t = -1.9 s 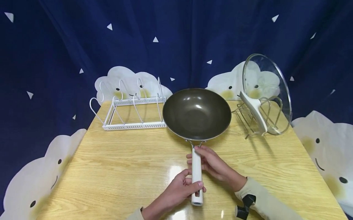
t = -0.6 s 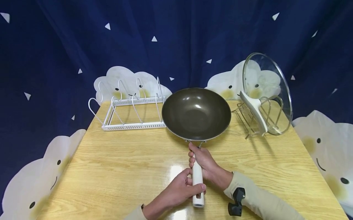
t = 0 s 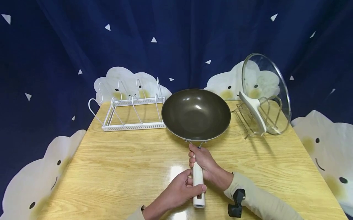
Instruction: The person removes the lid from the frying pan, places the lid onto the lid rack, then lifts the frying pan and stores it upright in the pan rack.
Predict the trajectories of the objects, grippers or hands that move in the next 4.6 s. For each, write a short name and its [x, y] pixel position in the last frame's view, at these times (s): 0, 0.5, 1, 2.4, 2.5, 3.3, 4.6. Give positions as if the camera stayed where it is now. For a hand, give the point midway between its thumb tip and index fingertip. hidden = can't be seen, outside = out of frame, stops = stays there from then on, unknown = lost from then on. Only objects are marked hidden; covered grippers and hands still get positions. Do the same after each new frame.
white frying pan with dark interior: [196, 117] [197, 118] [199, 116] [195, 103] [194, 101] [185, 91] [164, 76]
left hand: [205, 184] [204, 184] [205, 187] [202, 183] [202, 183] [195, 175] [180, 162]
right hand: [191, 148] [192, 150] [193, 151] [189, 141] [189, 141] [181, 132] [163, 120]

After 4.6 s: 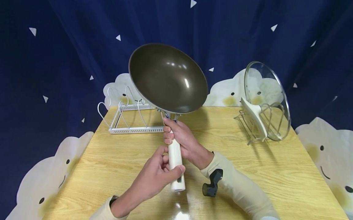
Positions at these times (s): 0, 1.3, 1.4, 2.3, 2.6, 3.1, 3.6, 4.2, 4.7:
white frying pan with dark interior: [168, 81] [147, 66] [145, 66] [132, 58] [126, 55] [125, 54] [128, 57] [132, 62] [135, 65]
left hand: [181, 162] [169, 151] [167, 151] [156, 147] [151, 147] [147, 144] stops
right hand: [166, 122] [152, 114] [150, 114] [139, 110] [134, 107] [131, 106] [131, 106] [135, 108] [136, 109]

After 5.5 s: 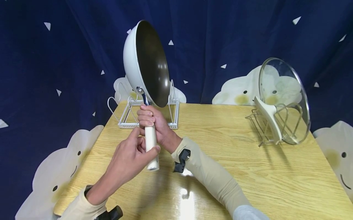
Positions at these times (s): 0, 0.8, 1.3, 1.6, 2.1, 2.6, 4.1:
white frying pan with dark interior: [147, 67] [149, 70] [151, 70] [153, 71] [155, 73] [156, 75] [158, 80]
left hand: [155, 144] [158, 145] [160, 147] [162, 148] [165, 148] [167, 150] [170, 152]
right hand: [148, 108] [151, 110] [153, 111] [154, 111] [157, 112] [158, 114] [160, 119]

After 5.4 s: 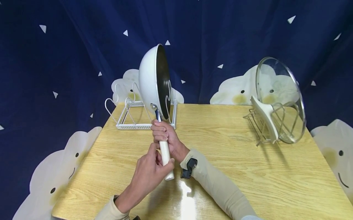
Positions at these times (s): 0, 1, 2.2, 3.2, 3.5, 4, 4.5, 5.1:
white frying pan with dark interior: [155, 84] [156, 88] [157, 91] stops
right hand: [159, 123] [158, 126] [159, 127] [159, 128] stops

